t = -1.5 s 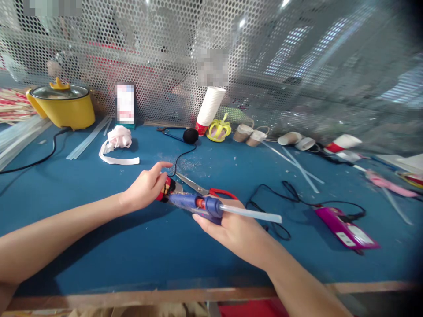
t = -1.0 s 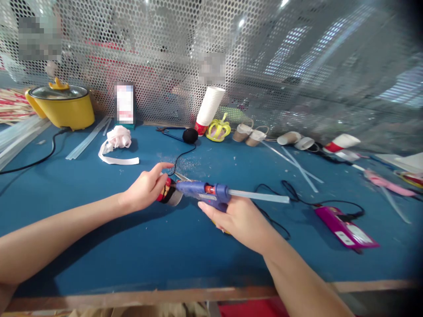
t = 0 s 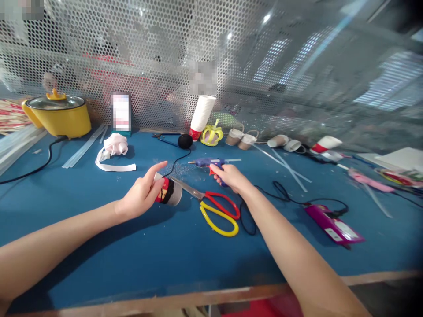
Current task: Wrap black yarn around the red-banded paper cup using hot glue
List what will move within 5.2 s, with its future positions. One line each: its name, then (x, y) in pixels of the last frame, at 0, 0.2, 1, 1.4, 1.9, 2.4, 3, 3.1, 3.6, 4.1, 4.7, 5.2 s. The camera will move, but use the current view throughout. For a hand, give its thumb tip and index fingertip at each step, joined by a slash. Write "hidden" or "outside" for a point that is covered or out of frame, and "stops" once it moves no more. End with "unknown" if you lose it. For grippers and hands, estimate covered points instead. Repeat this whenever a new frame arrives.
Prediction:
red-banded paper cup: (168, 191) (170, 190) (170, 193) (167, 197) (171, 202) (174, 202) (175, 201) (175, 201) (173, 201) (171, 198) (171, 194) (168, 202)
black yarn strand: (175, 163) (175, 163) (179, 166) (181, 169) (180, 171) (179, 173) (179, 176) (178, 176) (181, 169) (184, 168) (186, 171) (186, 173)
left hand: (161, 180)/(165, 163) (162, 180)/(166, 161) (164, 177)/(166, 160) (164, 176)/(166, 163) (167, 181)/(170, 164) (165, 186)/(172, 166) (164, 191)/(175, 171) (164, 191)/(175, 171) (163, 184)/(172, 167) (162, 179)/(170, 164) (169, 182)/(174, 170) (169, 182)/(172, 187)
right hand: (209, 164)/(214, 176) (203, 162)/(215, 175) (177, 158)/(176, 165) (180, 157)/(182, 166) (180, 156)/(182, 165) (176, 162)/(179, 172) (171, 175)/(175, 182) (170, 174)/(175, 182) (164, 179)/(172, 186) (164, 182)/(171, 187) (172, 200)/(169, 177) (174, 189)/(169, 185)

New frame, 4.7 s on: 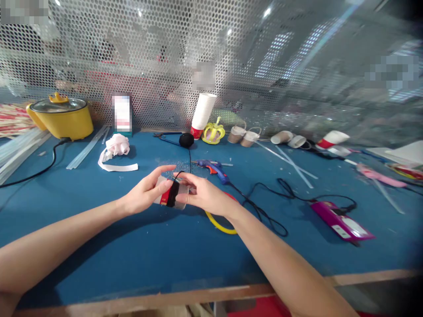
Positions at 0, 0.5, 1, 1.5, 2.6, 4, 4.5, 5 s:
red-banded paper cup: (172, 193) (169, 200) (170, 202) (166, 194) stops
blue hot glue gun: (215, 168) (215, 168) (215, 168) (215, 168) (211, 166) (195, 192) stops
left hand: (170, 180)/(175, 169) (170, 181)/(174, 186) (171, 184)/(171, 190) (166, 176)/(166, 183) stops
right hand: (174, 198)/(171, 176) (175, 188)/(171, 184) (171, 194)/(174, 192) (204, 178)/(207, 185) (214, 171)/(217, 175) (195, 202)/(194, 201) (196, 202)/(192, 198) (197, 203)/(197, 204)

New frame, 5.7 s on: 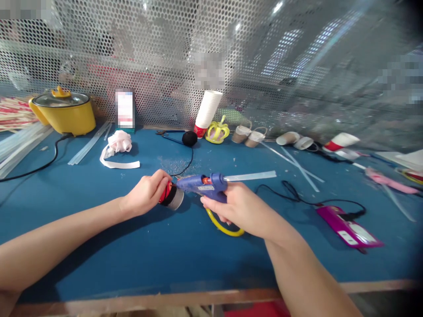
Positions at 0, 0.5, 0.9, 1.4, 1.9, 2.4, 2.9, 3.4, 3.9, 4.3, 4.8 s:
blue hot glue gun: (205, 186) (206, 187) (206, 185) (203, 188) (200, 194) (203, 181) (200, 194) (227, 163) (219, 166) (225, 170) (225, 170)
black yarn strand: (187, 166) (187, 166) (187, 166) (187, 166) (187, 166) (187, 166) (187, 166) (187, 166) (187, 166) (178, 169) (186, 170)
left hand: (167, 179)/(171, 183) (168, 180)/(171, 184) (167, 180)/(171, 183) (166, 178)/(170, 182) (166, 176)/(169, 182) (167, 179)/(169, 184) (167, 177)/(168, 183) (167, 178)/(167, 183) (166, 178)/(169, 182) (170, 188)/(175, 189) (166, 175)/(170, 175)
right hand: (202, 198)/(208, 206) (202, 199)/(208, 207) (202, 197)/(209, 206) (202, 200)/(206, 208) (200, 206)/(203, 210) (201, 194)/(208, 203) (201, 207)/(204, 212) (218, 173)/(222, 179) (218, 165)/(223, 173) (170, 169)/(163, 181) (189, 157)/(188, 163)

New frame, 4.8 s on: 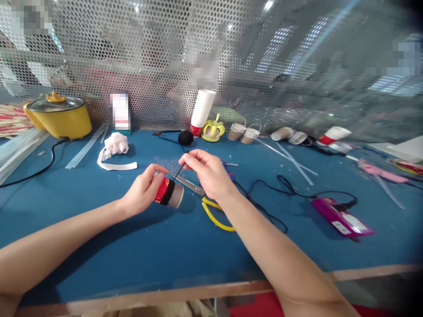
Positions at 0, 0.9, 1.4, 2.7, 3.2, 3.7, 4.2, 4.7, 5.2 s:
red-banded paper cup: (169, 192) (175, 200) (175, 201) (162, 171) (163, 171) (163, 187) (164, 188) (161, 186) (160, 189)
blue hot glue gun: (225, 168) (225, 168) (225, 168) (225, 168) (225, 168) (225, 168) (217, 161) (202, 176) (188, 191)
black yarn strand: (180, 168) (179, 170) (177, 168) (176, 152) (174, 160) stops
left hand: (162, 174)/(166, 174) (163, 186)/(169, 185) (161, 188)/(169, 186) (161, 173)/(161, 161) (157, 161)/(159, 152) (163, 173)/(166, 174) (159, 175)/(165, 175) stops
right hand: (183, 155)/(183, 161) (177, 165)/(177, 172) (169, 175)/(173, 182) (169, 170)/(168, 162) (169, 181)/(171, 163) (185, 178)/(188, 172) (217, 168)/(218, 164) (196, 189)/(195, 190) (188, 198)/(193, 207)

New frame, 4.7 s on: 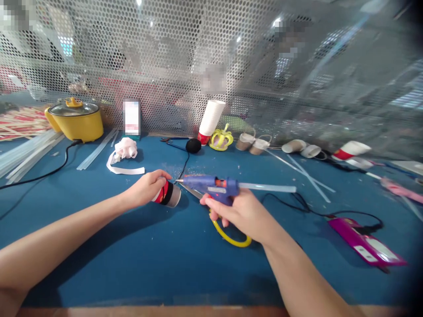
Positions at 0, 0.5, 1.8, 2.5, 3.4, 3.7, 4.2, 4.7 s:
blue hot glue gun: (213, 187) (198, 201) (195, 208) (200, 200) (202, 195) (204, 192) (196, 205) (197, 203)
left hand: (165, 180)/(171, 181) (166, 179)/(171, 181) (164, 178)/(170, 179) (167, 179)/(172, 178) (168, 181)/(173, 172) (170, 183)/(175, 173) (164, 177)/(168, 172) (165, 178)/(168, 172)
right hand: (204, 199)/(203, 200) (196, 208)/(200, 218) (198, 213)/(200, 219) (200, 206)/(199, 207) (202, 203)/(202, 209) (201, 203)/(209, 215) (200, 209)/(197, 214) (200, 209)/(200, 216)

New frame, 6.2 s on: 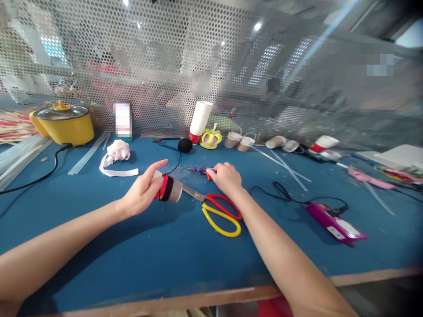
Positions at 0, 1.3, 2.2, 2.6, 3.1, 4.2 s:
red-banded paper cup: (168, 188) (168, 197) (173, 198) (173, 197) (173, 199) (169, 184)
blue hot glue gun: (204, 171) hidden (213, 176) stops
black yarn strand: (177, 166) (176, 173) (176, 174) (176, 173) (183, 166) (176, 162)
left hand: (161, 177)/(166, 162) (165, 179)/(167, 166) (167, 185)/(172, 167) (166, 185)/(174, 167) (166, 186)/(176, 170) (164, 174)/(169, 161)
right hand: (206, 167)/(209, 176) (178, 162)/(178, 168) (175, 165)/(176, 173) (173, 170)/(174, 176) (167, 176)/(171, 182) (175, 180)/(169, 174)

